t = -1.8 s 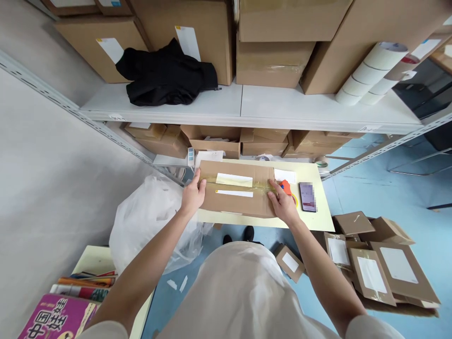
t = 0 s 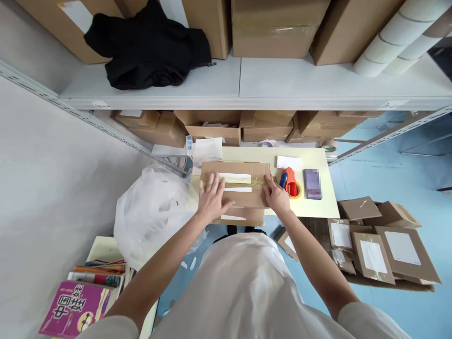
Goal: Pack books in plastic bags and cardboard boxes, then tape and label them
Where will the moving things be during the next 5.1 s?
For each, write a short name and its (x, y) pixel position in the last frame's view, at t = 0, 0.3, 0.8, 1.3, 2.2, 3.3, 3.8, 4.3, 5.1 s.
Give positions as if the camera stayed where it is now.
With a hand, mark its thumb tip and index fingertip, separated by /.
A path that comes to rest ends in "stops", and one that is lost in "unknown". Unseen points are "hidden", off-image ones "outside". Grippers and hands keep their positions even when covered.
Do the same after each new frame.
blue and orange tape dispenser: (289, 183) (294, 176) (289, 176) (262, 167) (259, 174) (261, 179) (249, 182) (250, 183) (300, 179)
left hand: (231, 197)/(222, 176) (242, 207)/(232, 178) (246, 207)/(233, 180) (247, 207)/(234, 179) (240, 173)/(240, 178) (209, 176)/(208, 179) (200, 185)/(199, 187) unknown
right hand: (266, 188)/(266, 176) (288, 186)/(288, 179) (283, 186)/(286, 188) (276, 162)/(288, 173) (268, 170)/(280, 179) (268, 174)/(283, 181) (256, 176)/(270, 183) (257, 177)/(270, 183) (300, 175)/(315, 180)

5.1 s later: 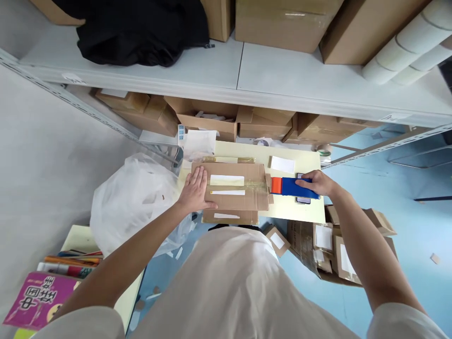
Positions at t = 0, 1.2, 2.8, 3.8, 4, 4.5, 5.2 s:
brown cardboard box with white labels: (230, 188) (227, 187) (223, 187) (237, 179) (241, 184) (244, 190) (243, 203)
blue and orange tape dispenser: (292, 187) (297, 188) (292, 201) stops
left hand: (218, 207)/(206, 172) (269, 210)/(266, 194) (196, 205)/(193, 192) (169, 149)/(186, 138) (183, 160)/(197, 151) (196, 195)/(205, 172) (198, 173)/(204, 159)
right hand: (292, 182)/(306, 189) (279, 188)/(285, 188) (257, 211)/(257, 196) (305, 201)/(302, 179) (305, 194)/(300, 176) (286, 200)/(284, 191) (285, 194)/(293, 171)

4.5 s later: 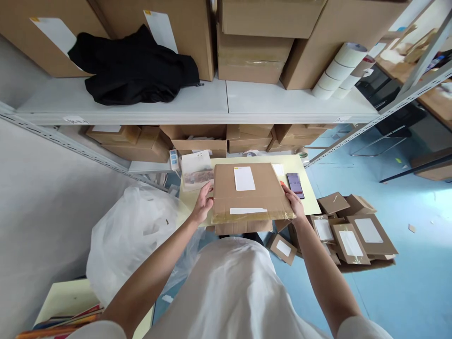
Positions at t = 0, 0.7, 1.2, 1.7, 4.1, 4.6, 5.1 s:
brown cardboard box with white labels: (249, 194) (250, 206) (247, 210) (243, 195) hidden (261, 183) (252, 174)
white book in a plastic bag: (197, 169) (197, 169) (197, 169) (197, 169) (255, 202) (246, 202) (243, 208)
left hand: (211, 203)/(211, 185) (207, 186)/(208, 173) (215, 215)/(209, 200) (226, 218)/(208, 187) (232, 198)/(233, 191) (223, 197)/(222, 189) (218, 199)/(220, 189)
right hand: (286, 194)/(282, 188) (286, 186)/(286, 168) (279, 216)/(283, 204) (259, 216)/(273, 188) unknown

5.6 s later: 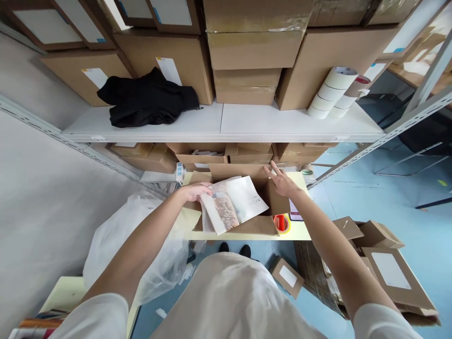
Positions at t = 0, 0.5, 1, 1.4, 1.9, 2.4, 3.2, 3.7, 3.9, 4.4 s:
brown cardboard box with white labels: (238, 198) (237, 199) (236, 203) (234, 208) (234, 208) (235, 208) (235, 201) stops
white book in a plastic bag: (232, 203) (231, 206) (231, 206) (231, 206) (226, 211) (219, 209) (225, 196) (225, 196) (225, 196) hidden
left hand: (212, 197)/(217, 191) (221, 196)/(223, 181) (196, 200)/(193, 192) (206, 215)/(205, 203) (216, 227)/(208, 204) (209, 222)/(205, 202) (200, 227)/(208, 217) (212, 213)/(217, 205) (215, 214)/(213, 201) (221, 211)/(200, 187)
right hand: (279, 185)/(265, 168) (278, 186)/(266, 173) (278, 202)/(283, 183) (263, 216)/(260, 200) (239, 225)/(235, 217) (221, 222)/(221, 219) (259, 227)/(258, 220) (253, 199)/(267, 181) (254, 185)/(270, 167) unknown

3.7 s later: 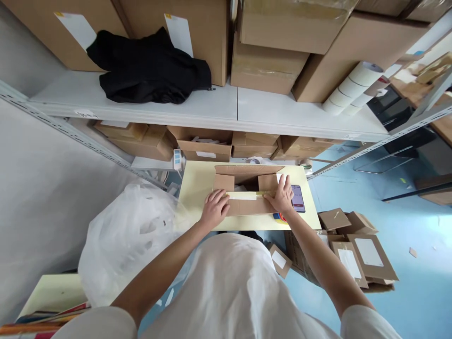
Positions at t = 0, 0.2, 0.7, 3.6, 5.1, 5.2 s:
brown cardboard box with white labels: (247, 190) (248, 189) (245, 190) (236, 202) (222, 186) (221, 186)
blue and orange tape dispenser: (280, 217) (280, 217) (280, 217) (270, 201) (274, 188) (271, 187)
left hand: (227, 205)/(231, 197) (228, 205)/(226, 193) (234, 203)/(213, 177) (209, 189)/(205, 180) (251, 202)/(250, 185) (250, 201)/(249, 187)
right hand: (267, 192)/(282, 174) (270, 178)/(288, 160) unknown

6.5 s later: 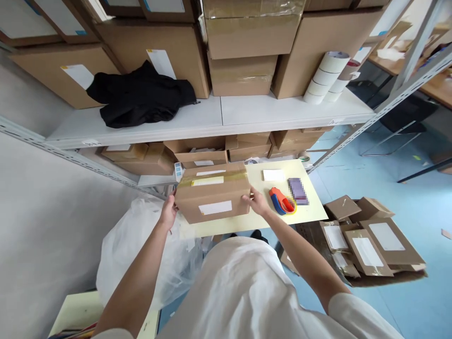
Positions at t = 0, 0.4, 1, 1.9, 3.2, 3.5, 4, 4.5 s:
brown cardboard box with white labels: (213, 192) (221, 194) (226, 190) (251, 177) (249, 180) (244, 176) (243, 174) (233, 185)
blue and orange tape dispenser: (281, 202) (281, 202) (282, 199) (289, 192) (259, 211) (263, 178) (258, 176) (259, 191)
left hand: (174, 193)/(182, 190) (197, 186)/(197, 185) (258, 215)/(260, 201) (280, 182)/(274, 185) (235, 201)/(242, 190) (244, 176)/(242, 164) (249, 177)/(250, 166) (251, 175)/(248, 166)
right hand: (242, 195)/(245, 184) (250, 187)/(249, 185) (275, 210)/(280, 206) (293, 198)/(288, 207) (260, 211)/(253, 211) (266, 175)/(257, 180) (258, 180)/(257, 176) (261, 203)/(261, 188)

